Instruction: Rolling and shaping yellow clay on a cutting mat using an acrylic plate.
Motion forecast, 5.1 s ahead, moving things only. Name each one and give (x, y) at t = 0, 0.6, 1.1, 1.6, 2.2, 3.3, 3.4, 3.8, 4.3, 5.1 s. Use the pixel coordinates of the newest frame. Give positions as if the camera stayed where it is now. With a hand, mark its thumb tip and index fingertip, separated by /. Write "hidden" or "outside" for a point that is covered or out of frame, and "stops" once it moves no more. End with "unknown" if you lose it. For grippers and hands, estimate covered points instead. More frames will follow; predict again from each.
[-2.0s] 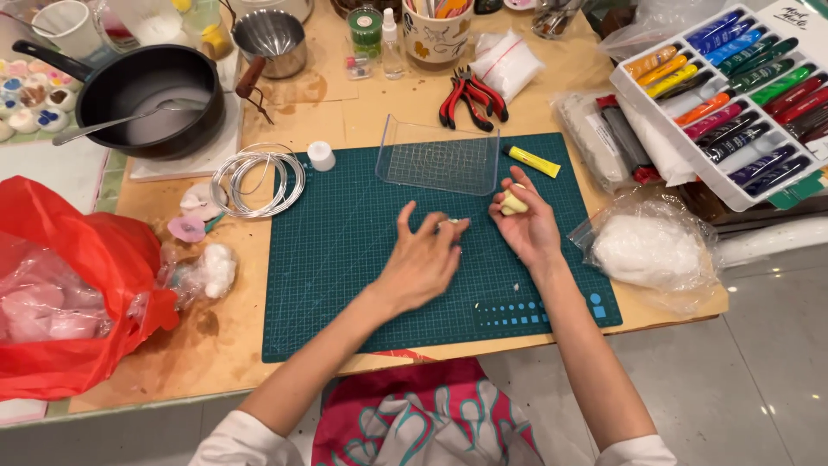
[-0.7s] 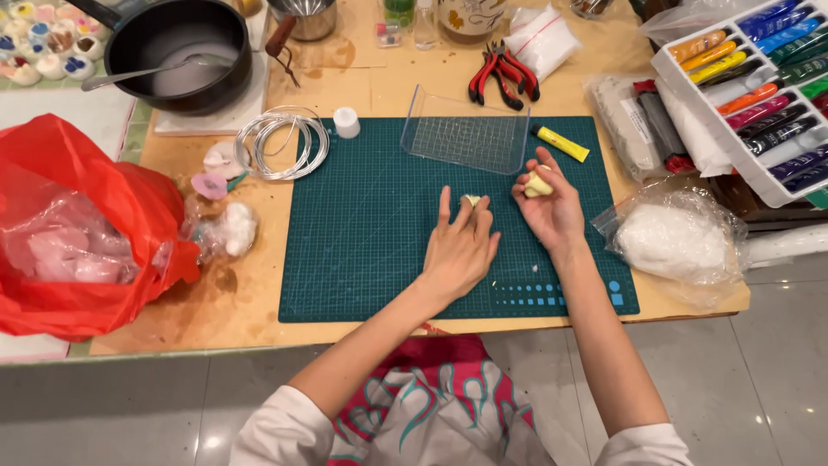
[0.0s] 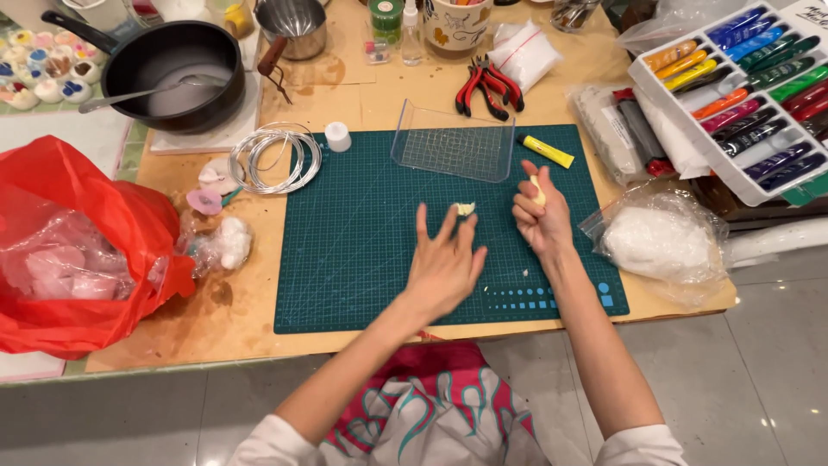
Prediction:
large pale yellow clay lump: (537, 192) (543, 180) (524, 193) (544, 190) (537, 174) (542, 176) (534, 180) (535, 177) (534, 180) (533, 183)
small pale yellow clay piece: (464, 208) (464, 208) (464, 208) (464, 208) (468, 207) hidden hidden hidden hidden (448, 174)
left hand: (484, 251)/(470, 217) (482, 247)/(469, 214) (475, 249)/(462, 219) (460, 236)/(444, 217) (457, 220)/(460, 206) (457, 219)/(472, 210) (456, 219)/(473, 210) (459, 225)/(478, 209) (450, 230)/(469, 212) (448, 159)/(441, 161)
right hand: (548, 168)/(528, 164) (540, 169)/(521, 177) (538, 173)/(521, 152) (547, 168)/(540, 160) (542, 173)/(533, 148) (539, 174)/(534, 151) (540, 173)/(532, 151) (543, 167)/(532, 148) (554, 163)/(533, 153) (549, 164)/(525, 155)

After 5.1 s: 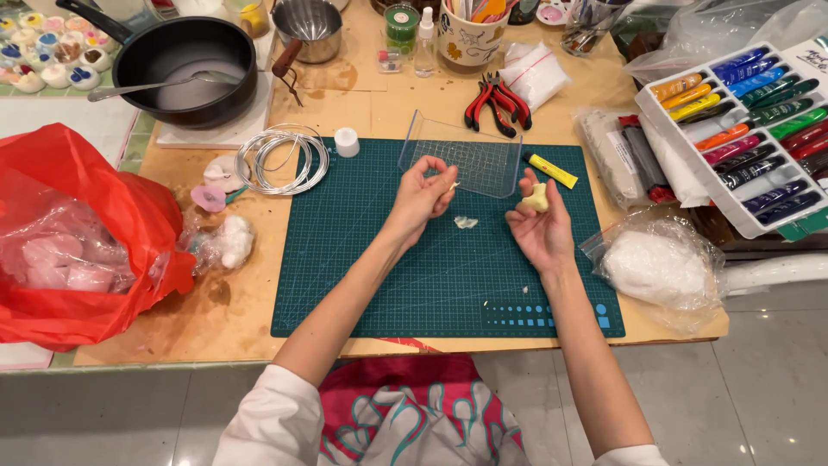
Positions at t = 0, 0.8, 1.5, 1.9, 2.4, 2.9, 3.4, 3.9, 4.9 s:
small pale yellow clay piece: (454, 185) (488, 182) (479, 201) (478, 197) (477, 192) (476, 186) hidden hidden (452, 177)
left hand: (455, 170)/(447, 173) (481, 181)/(495, 175) (480, 203)/(473, 188) (486, 211)/(480, 194) (475, 203)/(482, 182) (478, 190)/(486, 173) (466, 184)/(475, 181) (462, 190)/(469, 167) (464, 183)/(468, 155)

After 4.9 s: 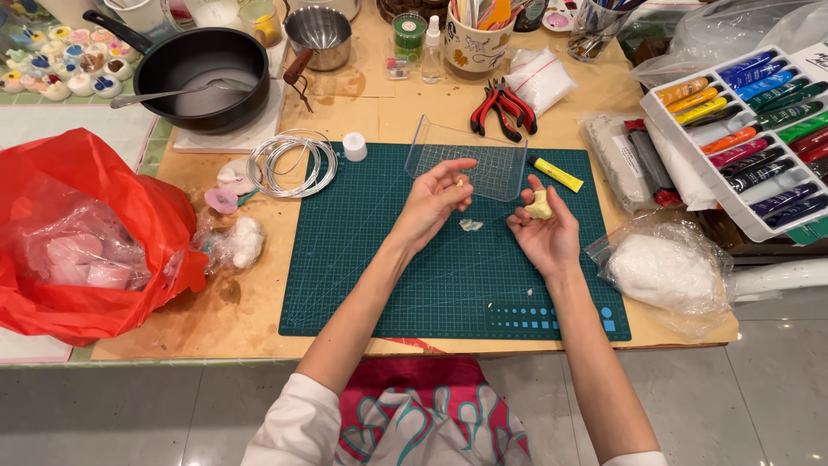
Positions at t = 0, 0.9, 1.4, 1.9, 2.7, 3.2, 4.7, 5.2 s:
large pale yellow clay lump: (538, 206) (539, 207) (540, 204) (539, 205) (530, 202) (520, 202) (539, 190) (537, 197)
small pale yellow clay piece: (459, 183) (460, 193) (461, 199) hidden hidden hidden hidden hidden
orange plastic scraper: (497, 14) (497, 14) (497, 14) (497, 14) (497, 14) (497, 14) outside outside
left hand: (471, 188)/(476, 161) (466, 185)/(469, 174) (466, 206)/(465, 187) (464, 200)/(462, 171) (511, 186)/(519, 183) (506, 186)/(513, 182) (508, 14)/outside outside
right hand: (553, 188)/(532, 178) (552, 189)/(532, 179) (554, 187)/(535, 177) (553, 187)/(533, 177) (557, 189)/(521, 176) (572, 187)/(509, 187) (551, 181)/(537, 164) (548, 185)/(529, 171)

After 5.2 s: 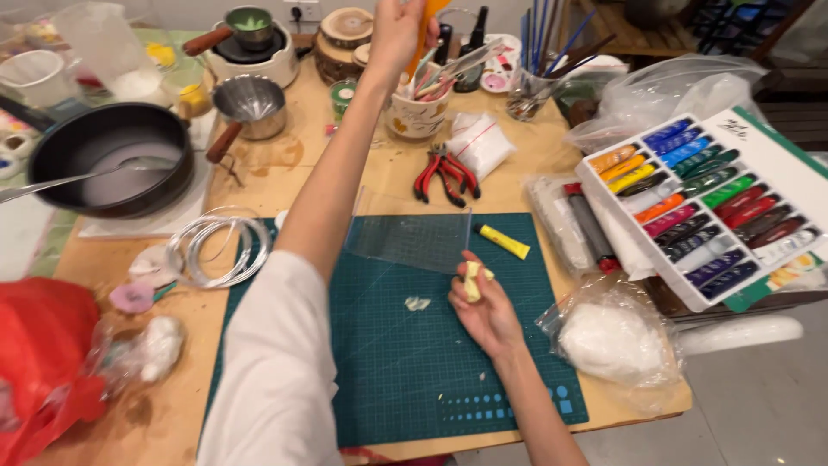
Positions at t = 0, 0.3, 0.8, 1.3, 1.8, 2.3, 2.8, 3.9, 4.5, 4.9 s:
orange plastic scraper: (427, 19) (381, 255) (363, 341) (385, 327) (387, 341) (402, 341) (394, 339) (385, 327) (395, 324) (410, 337)
left hand: outside/(432, 4) (378, 252)/(380, 232) (359, 341)/(374, 306) (380, 325)/(385, 320) (378, 332)/(385, 325) (397, 326)/(395, 319) (394, 327)/(394, 320) (380, 321)/(392, 317) (391, 321)/(400, 313) (400, 324)/(409, 317)
right hand: (483, 268)/(464, 253) (493, 257)/(479, 256) (487, 267)/(475, 265) stops

